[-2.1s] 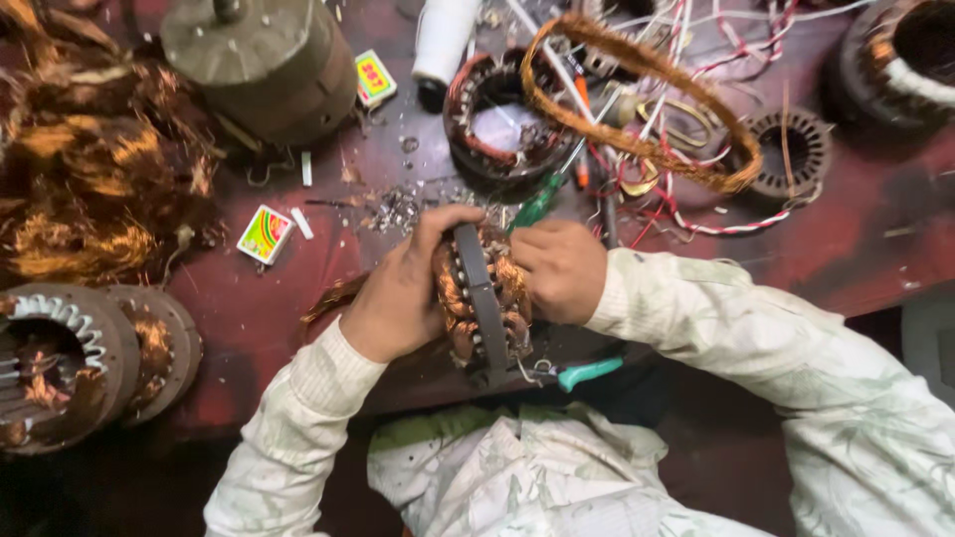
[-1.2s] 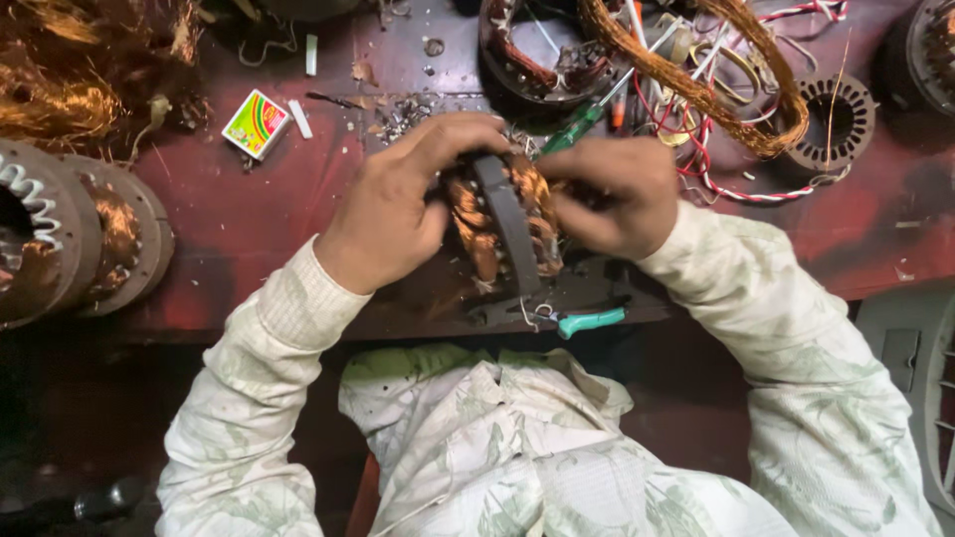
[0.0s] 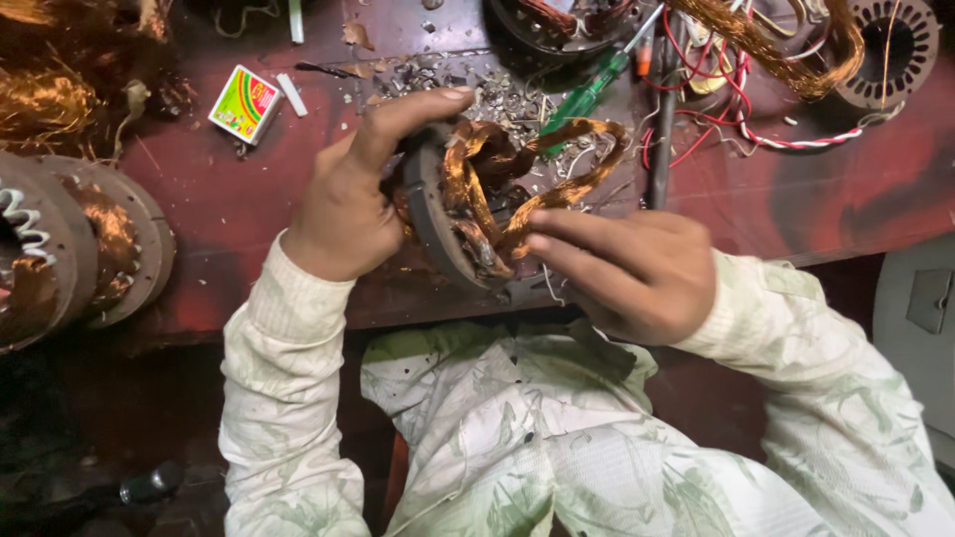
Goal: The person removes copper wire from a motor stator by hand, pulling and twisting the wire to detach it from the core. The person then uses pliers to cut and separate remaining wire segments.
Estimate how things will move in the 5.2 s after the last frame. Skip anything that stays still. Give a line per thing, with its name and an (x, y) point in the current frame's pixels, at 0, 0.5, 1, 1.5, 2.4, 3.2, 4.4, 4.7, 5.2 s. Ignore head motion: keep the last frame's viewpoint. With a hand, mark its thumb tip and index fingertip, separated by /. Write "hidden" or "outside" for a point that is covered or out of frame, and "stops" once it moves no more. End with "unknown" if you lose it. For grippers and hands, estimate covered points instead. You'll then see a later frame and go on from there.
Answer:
small motor stator with loose copper windings: (460, 206) (464, 201) (469, 200) (479, 200) (456, 234) (437, 241) (433, 244) stops
cutting pliers with teal grip: (537, 289) (537, 289) (555, 282) (644, 322) (649, 178) (566, 159) (576, 149) (573, 150) (685, 92)
piece of white string: (549, 277) (549, 277) (549, 277) (625, 266) (689, 134) (580, 133) (592, 154) (593, 164) (648, 155)
left hand: (464, 189)/(442, 114) (454, 180)/(452, 108) (384, 212)/(452, 109) (376, 193)/(434, 107) (489, 155)/(503, 117) (467, 188)/(467, 174) (486, 196)/(483, 175) (484, 205)/(480, 185) (484, 205)/(473, 185)
right hand: (574, 256)/(542, 229) (674, 163)/(676, 128) (566, 323)/(576, 268) (641, 338)/(657, 303) (669, 213)/(631, 153) (604, 169)/(576, 130) (612, 131)/(580, 103) (628, 142)/(610, 111) (663, 132)/(638, 88)

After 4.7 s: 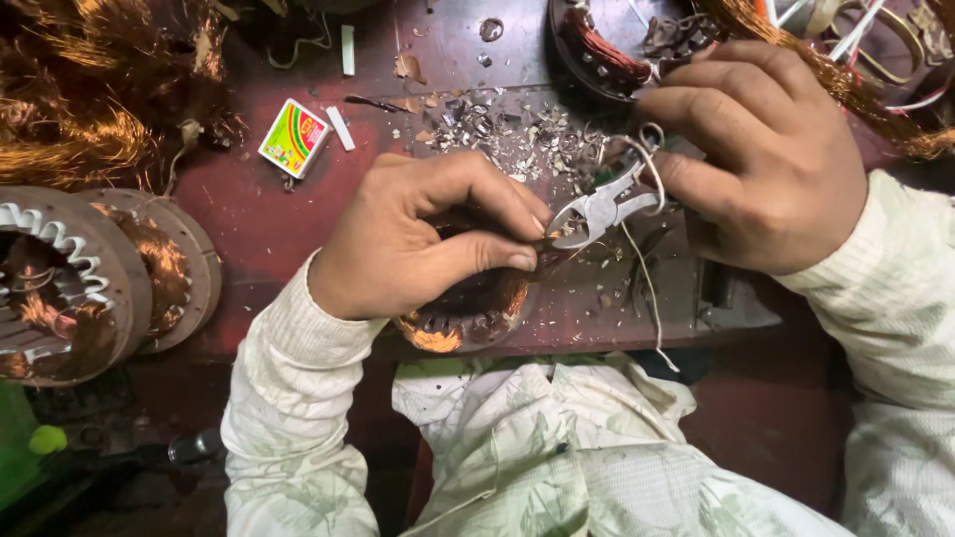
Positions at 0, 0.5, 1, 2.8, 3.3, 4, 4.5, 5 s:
small motor stator with loose copper windings: (463, 286) (461, 290) (466, 292) (440, 266) stops
cutting pliers with teal grip: (624, 194) (762, 144) (660, 297) (643, 291) stops
piece of white string: (645, 209) (708, 205) (657, 291) (646, 314) stops
wound copper wire bundle with white strip: hidden hidden hidden hidden hidden (788, 21) (729, 124) (650, 109)
left hand: (522, 252)/(519, 233) (522, 253)/(512, 234) (541, 251)/(551, 208) unknown
right hand: (686, 186)/(670, 156) (728, 182)/(705, 134) (715, 335)/(689, 288) (669, 214)/(661, 202) (679, 221)/(680, 203) (759, 57)/outside (679, 160)/(745, 4) (685, 100)/(710, 50)

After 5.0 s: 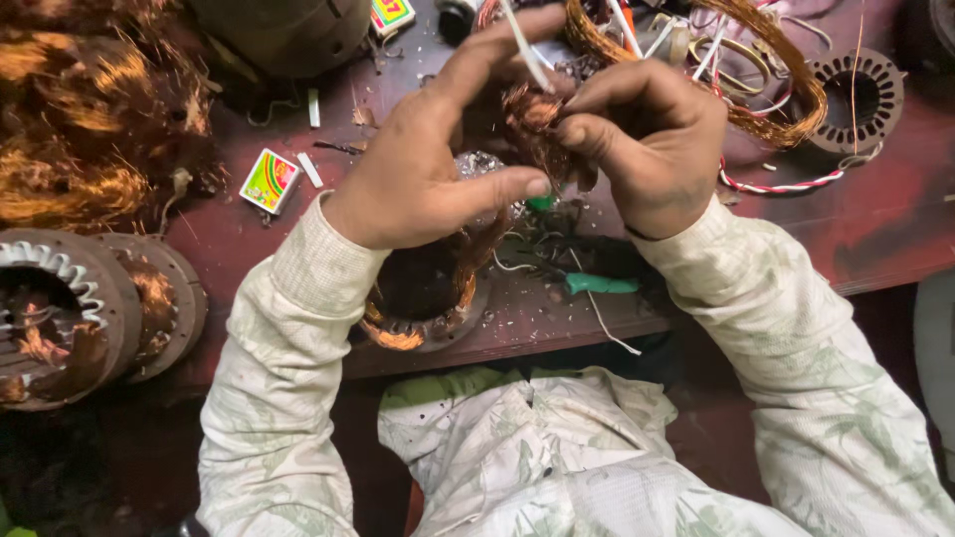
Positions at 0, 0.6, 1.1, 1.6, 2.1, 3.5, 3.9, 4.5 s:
wound copper wire bundle with white strip: (540, 127) (503, 92) (443, 120) (402, 76) (438, 94) hidden hidden hidden
left hand: (540, 178)/(535, 44) (511, 133)/(484, 42) (515, 146)/(443, 79) (484, 92)/(439, 49) (507, 133)/(465, 90) unknown
right hand: (566, 122)/(580, 92) (589, 139)/(584, 129) (556, 173)/(543, 170) (614, 119)/(603, 127) (555, 159)/(540, 143) (799, 122)/(776, 125) (799, 131)/(772, 138) (678, 342)/(648, 350)

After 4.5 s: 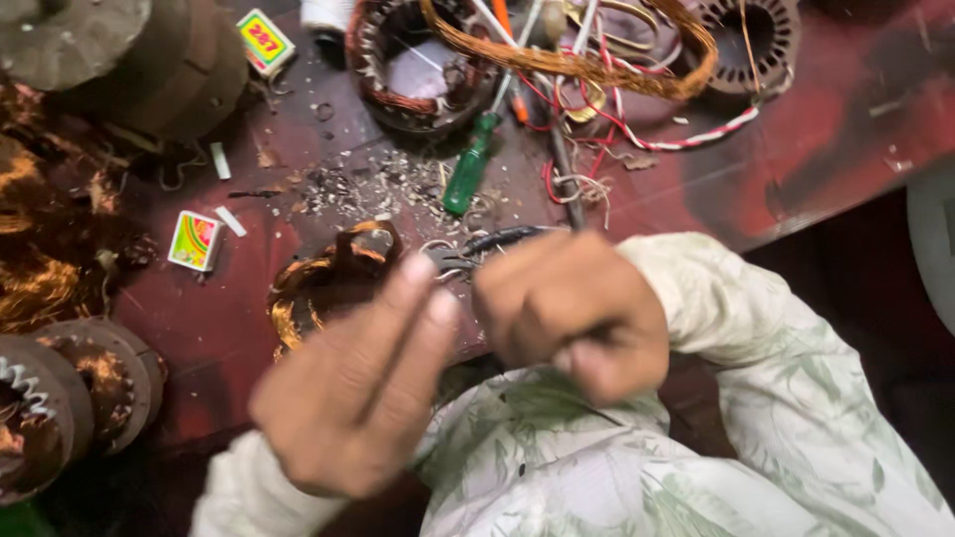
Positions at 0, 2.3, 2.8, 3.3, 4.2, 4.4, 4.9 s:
large oval copper wire coil: (575, 30) (575, 30) (546, 34) (563, 52) (575, 60) (579, 63) (570, 63)
left hand: (412, 331)/(419, 294) (576, 75)/(587, 51) (593, 88)/(604, 12) (601, 96)/(622, 40) (640, 104)/(625, 87) (637, 89)/(614, 78) (639, 85)/(610, 74)

